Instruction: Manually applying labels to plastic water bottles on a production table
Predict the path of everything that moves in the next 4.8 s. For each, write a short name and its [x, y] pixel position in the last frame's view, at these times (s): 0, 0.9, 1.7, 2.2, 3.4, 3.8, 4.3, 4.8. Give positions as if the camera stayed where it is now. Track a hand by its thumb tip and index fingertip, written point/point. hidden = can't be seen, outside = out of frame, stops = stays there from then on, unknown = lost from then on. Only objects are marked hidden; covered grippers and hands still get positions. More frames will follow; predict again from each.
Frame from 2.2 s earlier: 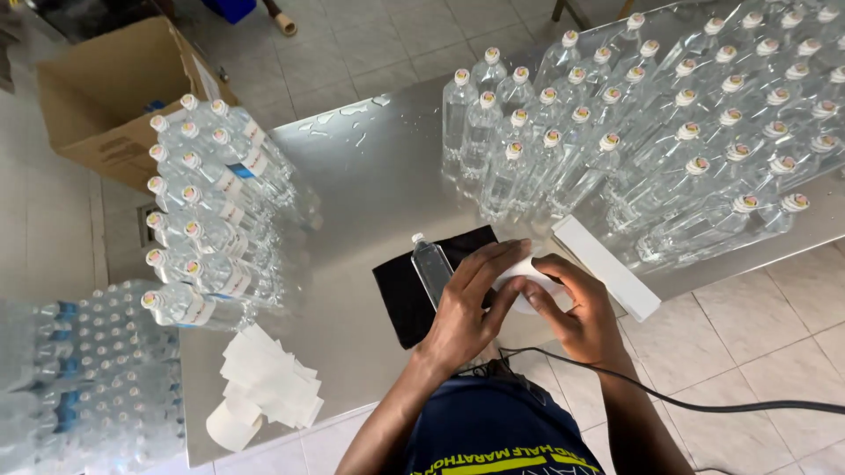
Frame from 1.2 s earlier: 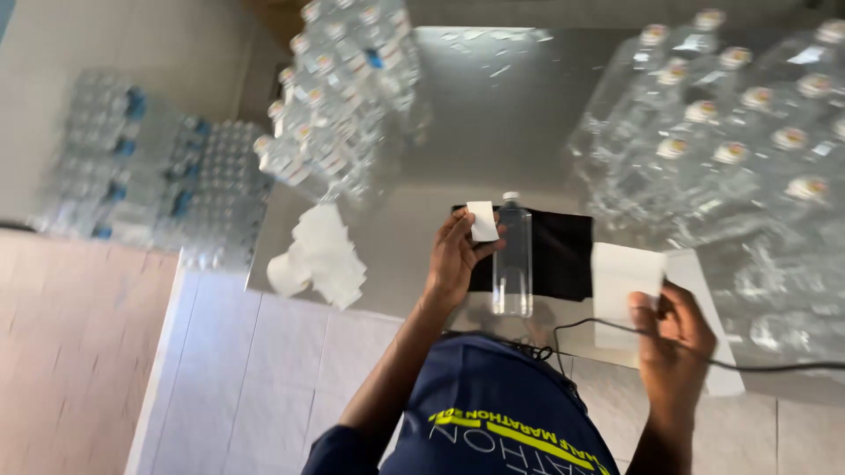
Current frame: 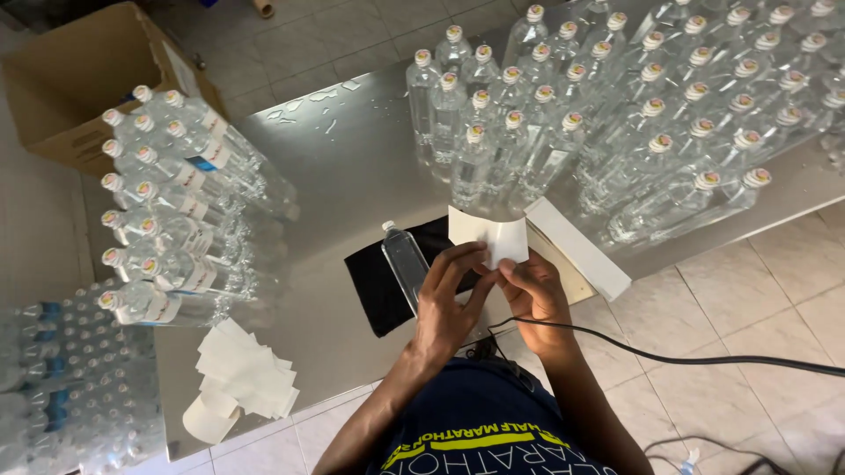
white and blue bottle label: [488, 239] [541, 248] [526, 250] [512, 235] [483, 227] [492, 227] [494, 224] [524, 209]
white label backing paper: hidden [503, 243] [485, 243] [444, 227] [431, 239] [417, 235] [412, 237] [356, 270]
left hand: [501, 274]/[489, 251] [477, 250]/[479, 250] [486, 255]/[486, 245] [434, 236]/[430, 223] [426, 244]/[445, 245] [392, 235]/[428, 232] [426, 245]/[435, 238] [359, 279]/[348, 260]
right hand: [500, 259]/[497, 249] [543, 273]/[535, 261] [531, 268]/[520, 255] [555, 249]/[533, 237] [487, 229]/[485, 220] [509, 222]/[502, 217] [519, 215]/[513, 219] [535, 206]/[539, 200]

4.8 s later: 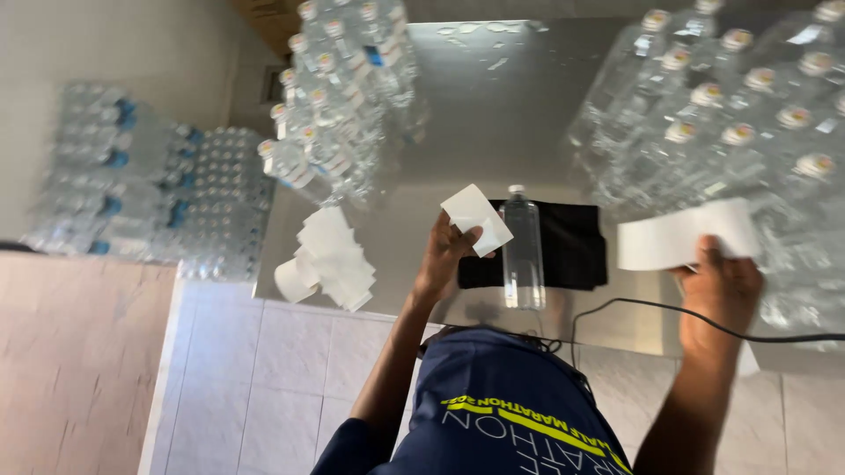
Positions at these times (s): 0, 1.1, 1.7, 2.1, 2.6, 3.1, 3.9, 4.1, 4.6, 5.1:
white and blue bottle label: [687, 236] [605, 187] [534, 230] [533, 238] [530, 209] [523, 221] [522, 216] [523, 214] [522, 214] [515, 217]
left hand: [477, 229]/[472, 205] [530, 255]/[524, 207] [515, 233]/[527, 206] [491, 205]/[520, 215] [504, 231]/[494, 239] [498, 216]/[493, 222] [500, 208]/[489, 214] [501, 206]/[490, 213] [500, 205]/[489, 213] [504, 209]/[497, 224]
right hand: [705, 239]/[709, 234] [578, 210]/[589, 197] [593, 230]/[597, 201] [566, 201]/[572, 211] [551, 212]/[552, 222] [547, 214]/[550, 223] [544, 214]/[549, 219] stops

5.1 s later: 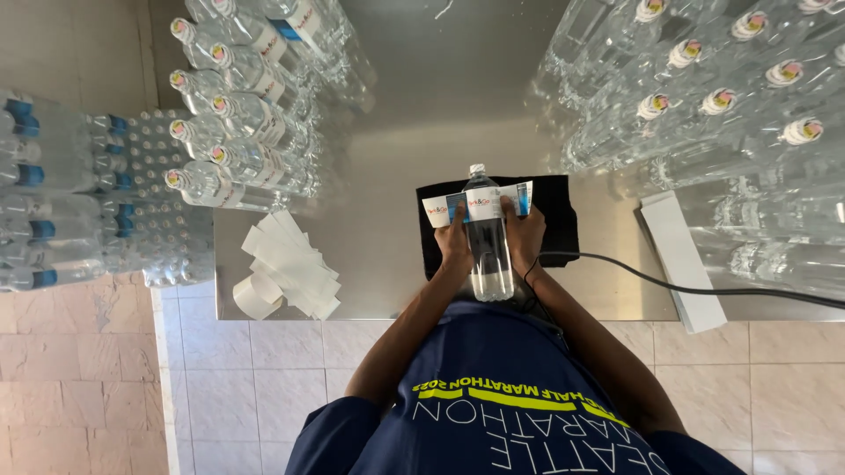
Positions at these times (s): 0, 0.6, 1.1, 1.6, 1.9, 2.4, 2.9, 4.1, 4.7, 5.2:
clear plastic water bottle: [486, 237] [490, 224] [461, 253] [485, 272] [538, 250] [490, 326] [440, 452] [327, 79] [326, 70] [302, 66]
white and blue bottle label: [482, 203] [481, 224] [461, 319] [481, 321] [538, 305] [485, 398] outside [327, 91] [328, 81] [304, 73]
left hand: [468, 199]/[463, 212] [450, 184]/[469, 182] [441, 220]/[466, 198] [439, 248]/[445, 222] [482, 248]/[447, 173] [522, 442]/[478, 318] outside [367, 96]/[309, 76] [358, 85]/[361, 88] [406, 155]/[404, 139]
right hand: [506, 196]/[521, 193] [527, 191]/[545, 164] [433, 334]/[487, 271] [464, 335]/[522, 253] [484, 298]/[518, 250] [488, 304]/[535, 250] [469, 369]/[469, 323] [538, 278]/[558, 236] [541, 272]/[549, 241] [601, 205]/[655, 185]

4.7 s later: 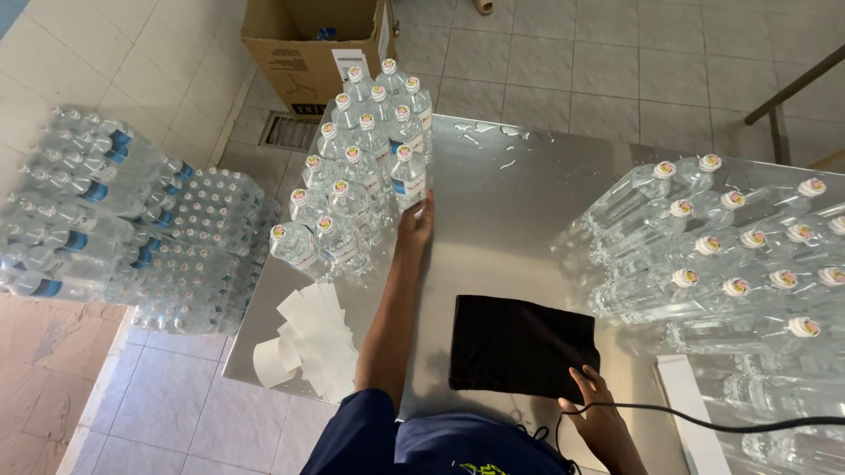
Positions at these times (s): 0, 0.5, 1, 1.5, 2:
clear plastic water bottle: [409, 179] [393, 172] stops
white and blue bottle label: [409, 187] [394, 177] stops
clear plastic water bottle: [640, 298] [640, 298] [630, 299] [556, 368] [536, 367]
left hand: [427, 196]/[427, 199] [454, 261]/[455, 248] [507, 382]/[507, 344] [501, 371]/[505, 343] [489, 370]/[496, 344]
right hand: [562, 399]/[571, 370] [628, 346]/[676, 339] [601, 290]/[647, 293] [538, 351]/[577, 323] [542, 344]/[553, 335]

